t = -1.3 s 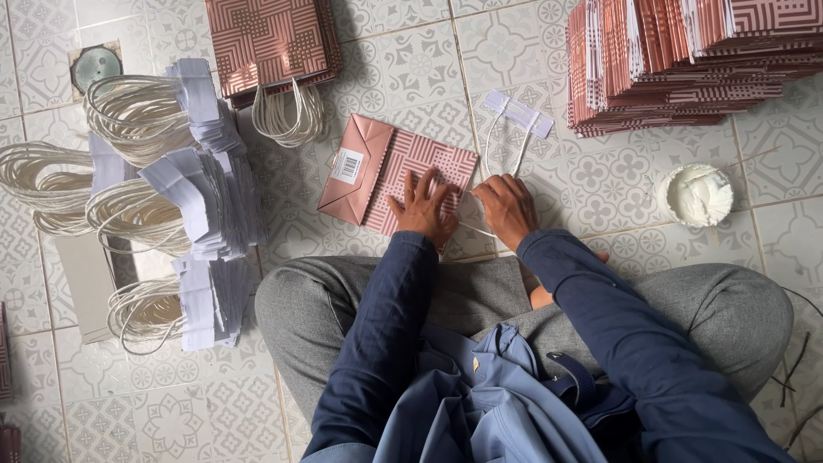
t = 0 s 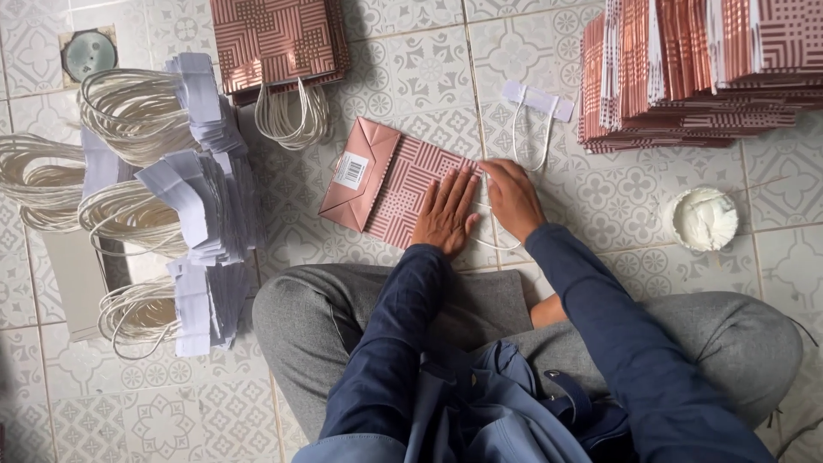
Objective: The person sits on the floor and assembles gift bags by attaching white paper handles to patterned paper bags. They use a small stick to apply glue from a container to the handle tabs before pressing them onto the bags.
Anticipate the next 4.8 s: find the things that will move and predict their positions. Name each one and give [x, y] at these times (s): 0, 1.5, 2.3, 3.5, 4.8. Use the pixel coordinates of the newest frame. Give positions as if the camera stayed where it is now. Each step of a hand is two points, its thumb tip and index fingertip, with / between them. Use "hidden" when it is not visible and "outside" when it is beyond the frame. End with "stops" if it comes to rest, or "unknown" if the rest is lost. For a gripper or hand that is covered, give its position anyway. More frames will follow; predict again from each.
white paper handle: [535, 118] [531, 118] [528, 208] [462, 202] [483, 214]
left hand: [480, 215]/[477, 178] [460, 238]/[456, 216] [430, 220]/[430, 212] [437, 222]/[439, 216] [448, 227]/[454, 223]
right hand: [492, 180]/[478, 162] [499, 139]/[515, 120] [573, 207]/[561, 197] [495, 206]/[489, 198] [496, 205]/[489, 202]

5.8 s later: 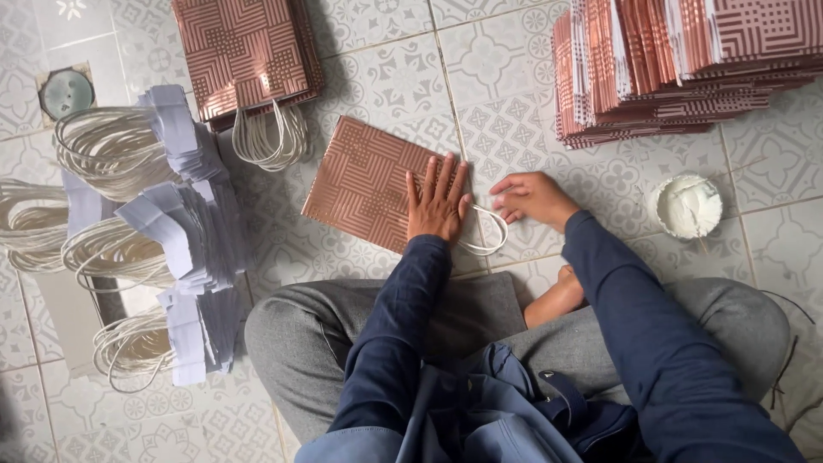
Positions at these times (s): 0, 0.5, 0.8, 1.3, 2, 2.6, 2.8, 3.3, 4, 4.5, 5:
copper patterned paper bag: [383, 186] [369, 183] [380, 186] [404, 195] [241, 11] [233, 31] [248, 46] stops
copper patterned paper bag: [769, 26] [769, 26] [769, 26] [769, 26] [769, 26] [769, 26] [769, 26] outside outside [442, 181] [436, 210]
white paper handle: [482, 228] [480, 229] [479, 230] [492, 235] [290, 121] hidden hidden hidden hidden hidden hidden
left hand: [471, 196]/[467, 164] [463, 204]/[458, 168] [461, 193]/[453, 161] [411, 236]/[378, 240] [215, 75]/[195, 44] [297, 84]/[273, 59] [403, 31]/outside [702, 73]/[752, 16] outside [405, 218]/[375, 203] [205, 327]/[169, 328]
right hand: [501, 199]/[492, 190] [420, 172]/[420, 138] [461, 155]/[454, 133] [465, 172]/[462, 160] [311, 43]/[317, 12] [306, 78]/[296, 43] [439, 35]/outside outside outside [461, 136]/[440, 104] [263, 291]/[247, 274]

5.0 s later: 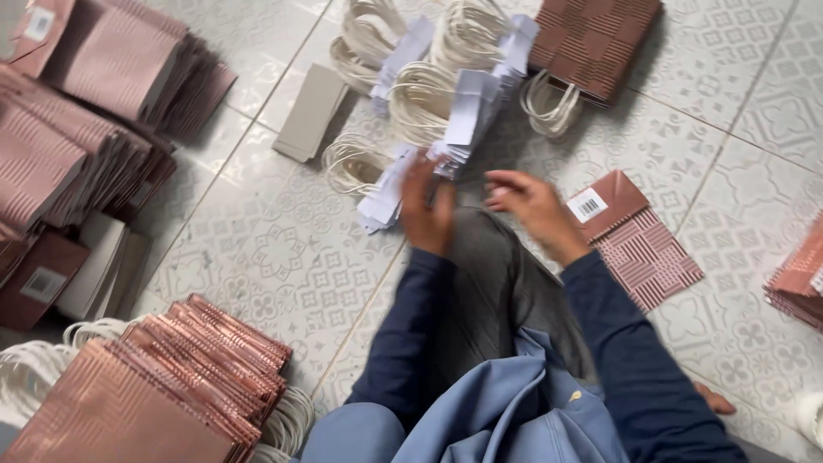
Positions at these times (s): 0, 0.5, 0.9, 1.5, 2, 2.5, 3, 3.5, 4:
white paper handle: hidden [381, 183] [380, 179] [384, 171] [385, 168] [550, 205] [738, 342] stops
white paper handle: hidden hidden [367, 183] [368, 172] [374, 172] [550, 201] [753, 349] hidden hidden
left hand: [448, 180]/[438, 159] [327, 163]/[323, 152] [322, 159]/[314, 157] [315, 157]/[304, 141] [312, 162]/[315, 155] [471, 186]/[477, 161] [692, 315]/[716, 298] [697, 357]/[730, 327] [692, 355]/[721, 321]
right hand: [499, 192]/[491, 172] [404, 201]/[417, 178] [401, 196]/[418, 169] [403, 185]/[410, 167] [409, 178]/[417, 160] [579, 222]/[590, 185] outside outside outside

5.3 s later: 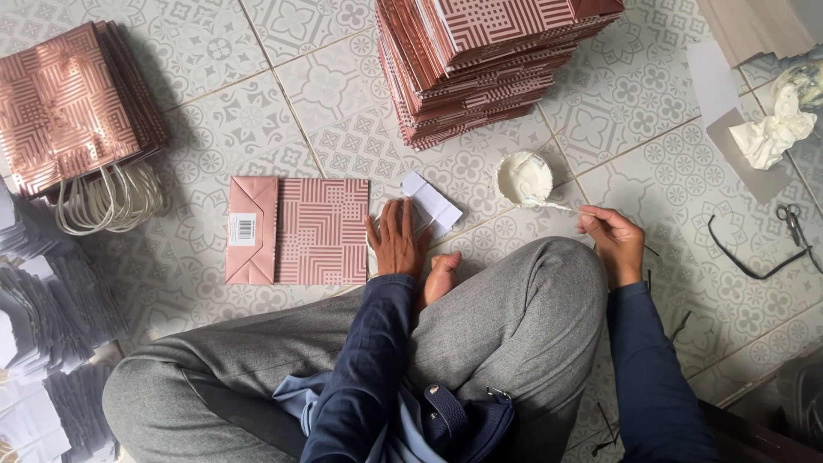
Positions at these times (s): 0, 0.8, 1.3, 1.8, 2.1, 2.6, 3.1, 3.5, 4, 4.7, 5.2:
white paper handle: [424, 208] [424, 208] [425, 209] [380, 179] [390, 185] [384, 186] [395, 189] stops
small glue stick: [561, 207] [489, 179] [425, 181] [463, 131] [426, 156] [419, 168] [394, 178] [386, 179] [429, 167] stops
left hand: [431, 231]/[406, 198] [433, 231]/[403, 198] [432, 230]/[401, 197] [371, 200]/[378, 183] [370, 203]/[395, 186] [369, 206]/[390, 185] [382, 209]/[401, 188] [382, 210]/[402, 188] [376, 210]/[395, 187] stops
right hand: [585, 215]/[585, 204] [511, 174]/[510, 166] [437, 172]/[430, 170] [509, 114]/[507, 110] [467, 143]/[467, 139] [446, 156]/[439, 160] [425, 168]/[414, 171] [417, 170]/[409, 173] [454, 160]/[443, 162] [454, 157]/[443, 155] [451, 158]/[441, 153]

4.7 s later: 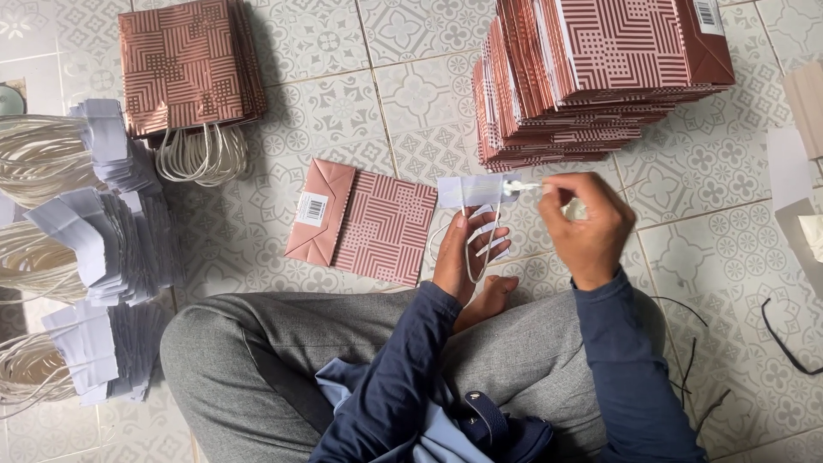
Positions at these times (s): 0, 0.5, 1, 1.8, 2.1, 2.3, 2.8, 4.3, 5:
white paper handle: [478, 203] [474, 200] [417, 121] [424, 132] stops
small glue stick: [529, 186] [524, 185] [544, 167] [521, 190] [507, 219] [499, 201] [496, 224] [526, 252] [612, 232]
left hand: [462, 219]/[479, 202] [457, 215]/[473, 200] [422, 144]/[402, 115] [471, 225]/[459, 185] [475, 253]/[469, 218] [482, 249]/[471, 218] stops
right hand: [555, 184]/[548, 180] [551, 185]/[545, 178] [569, 166]/[565, 158] [538, 180]/[533, 173] [511, 198]/[511, 199] [502, 180]/[503, 181] [509, 243]/[506, 245] [526, 253]/[517, 255] [632, 252]/[623, 239]

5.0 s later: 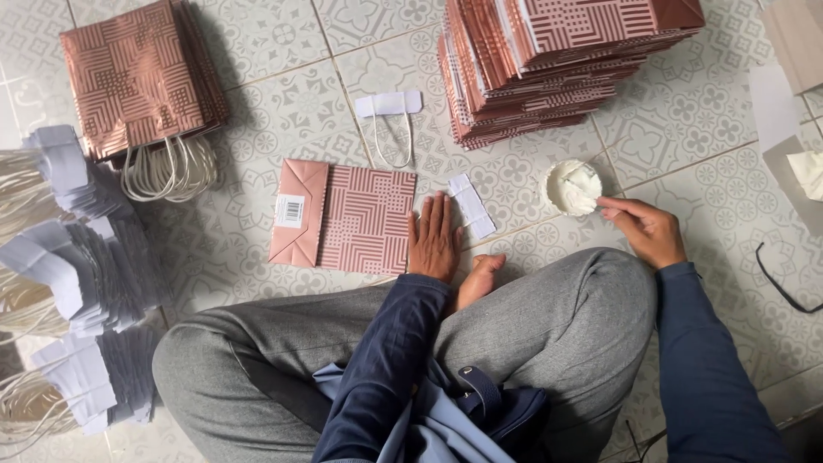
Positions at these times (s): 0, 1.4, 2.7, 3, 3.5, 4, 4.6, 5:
copper patterned paper bag: [342, 216] [342, 216] [342, 216] [340, 212] [318, 204] stops
white paper handle: [465, 211] [465, 209] [411, 207] [456, 174] [399, 221] [376, 225] [382, 235] [381, 235]
small glue stick: [589, 195] [604, 185] [614, 173] stops
left hand: [460, 228]/[446, 197] [460, 226]/[440, 199] [413, 234]/[412, 216] [410, 246]/[373, 215] [366, 224]/[358, 222] [351, 228]/[349, 225] [356, 229]/[356, 227] [359, 229]/[358, 227]
right hand: [611, 213]/[601, 201] [610, 175]/[606, 178] [424, 215]/[423, 200] [449, 165]/[441, 152] [424, 210]/[422, 198] [401, 208]/[397, 201] [396, 207]/[391, 206] [395, 207]/[392, 209]

